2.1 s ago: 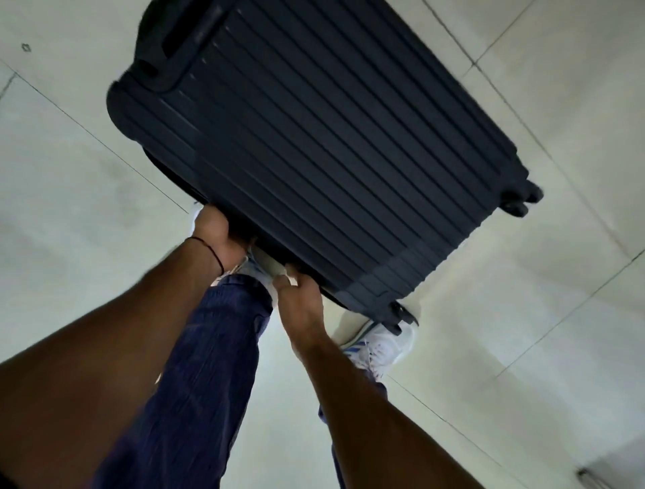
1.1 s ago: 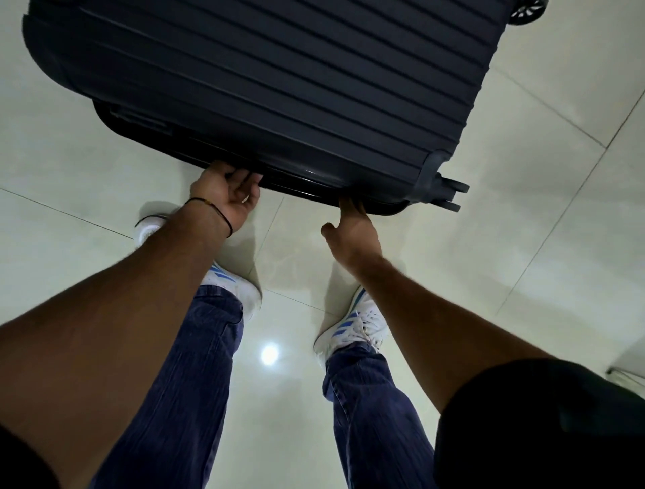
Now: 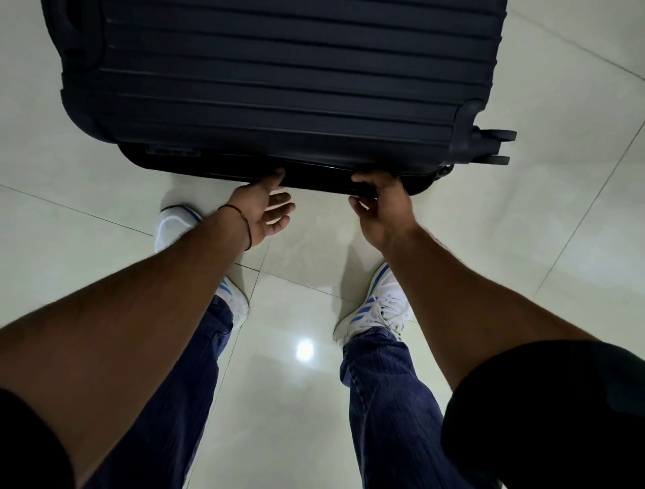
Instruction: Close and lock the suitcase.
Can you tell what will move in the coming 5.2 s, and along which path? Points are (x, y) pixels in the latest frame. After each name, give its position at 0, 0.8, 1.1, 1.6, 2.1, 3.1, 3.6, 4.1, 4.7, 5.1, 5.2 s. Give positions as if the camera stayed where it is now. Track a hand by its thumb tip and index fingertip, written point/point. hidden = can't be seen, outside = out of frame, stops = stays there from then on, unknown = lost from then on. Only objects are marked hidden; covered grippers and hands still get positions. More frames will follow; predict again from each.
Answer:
black hard-shell suitcase: (277, 81) outside (154, 47) (163, 55) (230, 54) (327, 113) (360, 133) (574, 66) hidden hidden hidden
left hand: (281, 177)/(285, 189) (147, 40)/(159, 96) (166, 70)/(171, 111) (247, 149)/(243, 123) (381, 152)/(320, 212) (488, 234)/(432, 236) (501, 190)/(420, 214) unknown
right hand: (352, 183)/(362, 172) (374, 109)/(420, 112) (325, 168)/(333, 173) (346, 163)/(332, 170) (421, 181)/(385, 203) (471, 221)/(489, 217) (581, 231)/(506, 249) (554, 338)/(567, 267) unknown

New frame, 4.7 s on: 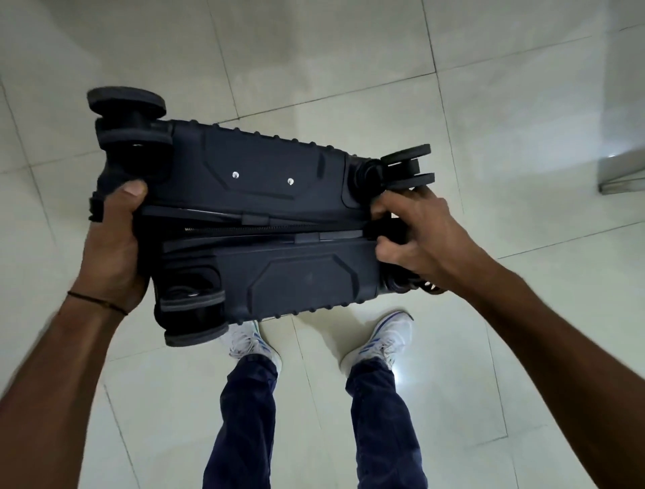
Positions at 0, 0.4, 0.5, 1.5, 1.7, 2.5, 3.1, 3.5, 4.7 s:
black hard-shell suitcase: (264, 222) (235, 233) (235, 232) (211, 224) (217, 232) (207, 222) (216, 217) (219, 222) (222, 270)
left hand: (141, 185)/(152, 161) (130, 194)/(156, 244) (161, 199)/(159, 257) (232, 210)/(241, 237) (241, 218)/(250, 249) (254, 208)/(272, 252) (276, 198)/(281, 255) (276, 197)/(290, 256) (202, 261)/(196, 261)
right hand: (376, 242)/(375, 225) (336, 256)/(332, 224) (331, 254)/(321, 215) (342, 246)/(336, 230) (356, 267)/(344, 259) (332, 242)/(325, 243) (343, 240)/(334, 246) (359, 248)/(355, 257) (254, 292)/(259, 282)

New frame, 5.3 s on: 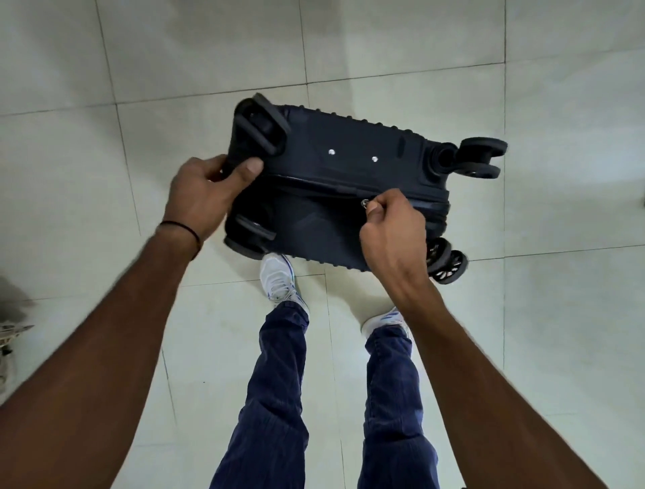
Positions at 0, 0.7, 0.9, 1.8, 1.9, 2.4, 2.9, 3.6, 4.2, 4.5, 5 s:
black hard-shell suitcase: (338, 190) (399, 190) (419, 197) (468, 225) (469, 224) (467, 226) (454, 220) (452, 220) (450, 219) (447, 219) (415, 214)
left hand: (259, 158)/(253, 176) (360, 213)/(356, 200) (409, 215)/(402, 207) (436, 226)/(429, 225) (428, 224)/(425, 219) (371, 228)/(360, 211) (357, 217)/(358, 206) (359, 208)/(359, 204) (356, 208)/(357, 208) (342, 204)/(340, 205) (340, 216)/(341, 222)
right hand: (376, 203)/(370, 207) (465, 188)/(464, 193) (477, 204)/(479, 201) (466, 229)/(462, 231) (465, 229)/(459, 231) (390, 211)/(387, 215) (355, 200)/(360, 205) (401, 215)/(397, 202) (400, 206)/(397, 192) (400, 208)/(393, 195) (342, 193)/(341, 188)

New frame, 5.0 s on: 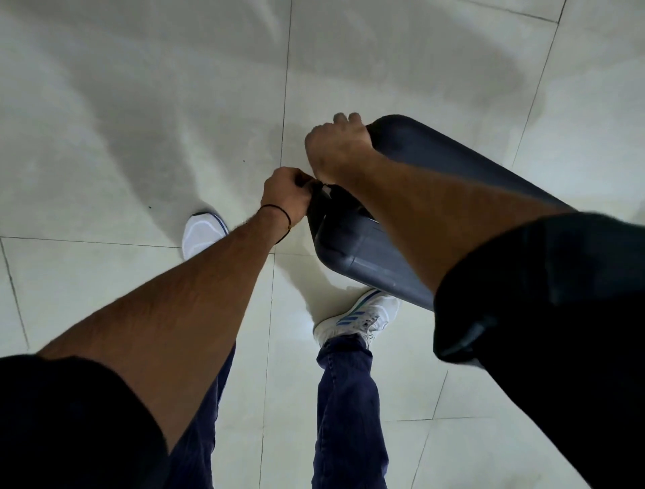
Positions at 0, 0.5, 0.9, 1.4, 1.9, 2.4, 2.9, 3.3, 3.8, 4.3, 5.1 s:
black hard-shell suitcase: (423, 207) (494, 266) outside outside outside (633, 395) outside outside hidden hidden outside
left hand: (313, 186)/(313, 196) (318, 179)/(313, 186) (332, 61)/(310, 91) (406, 302)/(412, 319) (461, 348)/(458, 350) (410, 290)/(407, 298) (591, 414)/(566, 347) outside unknown
right hand: (323, 151)/(322, 143) (398, 171)/(429, 160) outside (597, 386)/outside (593, 398)/outside (579, 358)/outside outside outside unknown

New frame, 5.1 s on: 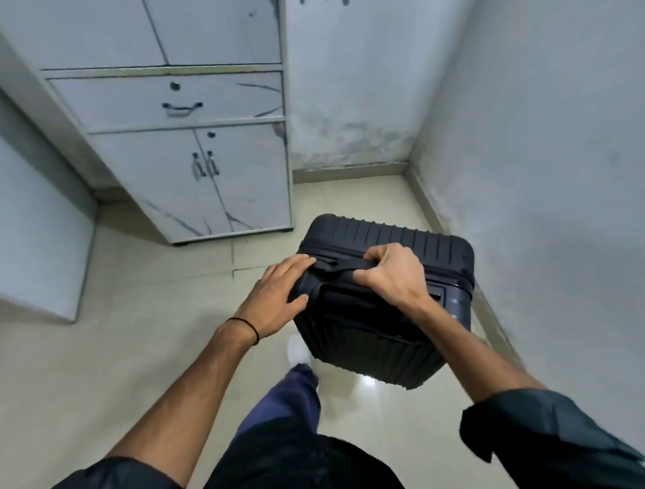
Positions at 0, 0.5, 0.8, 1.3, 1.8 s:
black hard-shell suitcase: (383, 297) (440, 139) (429, 108) (407, 92) (387, 108)
left hand: (306, 295)/(314, 258) (396, 143)/(399, 124) (392, 118)/(393, 104) (384, 109)/(377, 94) (371, 124)/(363, 112)
right hand: (356, 274)/(370, 277) (439, 127)/(448, 127) (430, 105)/(434, 106) (408, 96)/(406, 96) (393, 111)/(389, 112)

